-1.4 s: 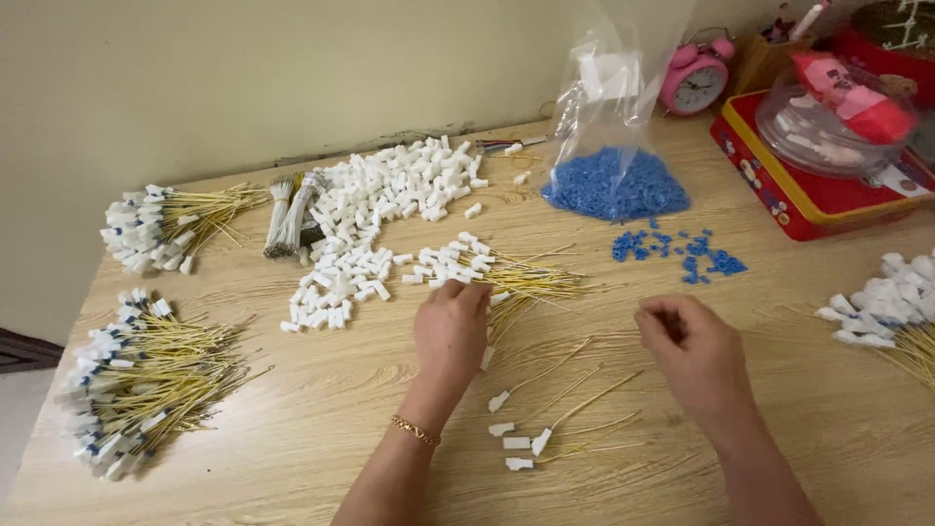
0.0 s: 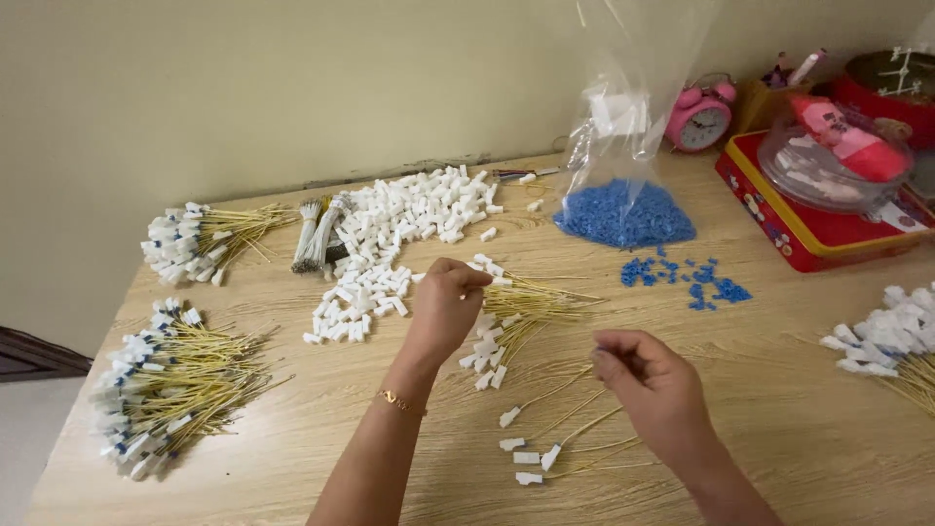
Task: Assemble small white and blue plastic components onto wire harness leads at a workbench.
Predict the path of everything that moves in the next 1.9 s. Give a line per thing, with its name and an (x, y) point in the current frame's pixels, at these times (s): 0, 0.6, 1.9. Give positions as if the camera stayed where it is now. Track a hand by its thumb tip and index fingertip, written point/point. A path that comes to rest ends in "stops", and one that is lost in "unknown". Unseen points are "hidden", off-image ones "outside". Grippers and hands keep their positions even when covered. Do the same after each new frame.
yellow wire lead with white connector: (504, 281) (506, 352) (545, 350)
left hand: (478, 290)/(486, 278) (492, 357)/(507, 345) (530, 378)/(537, 362)
right hand: (600, 359)/(597, 340) (518, 359)/(512, 350) (547, 395)/(537, 358)

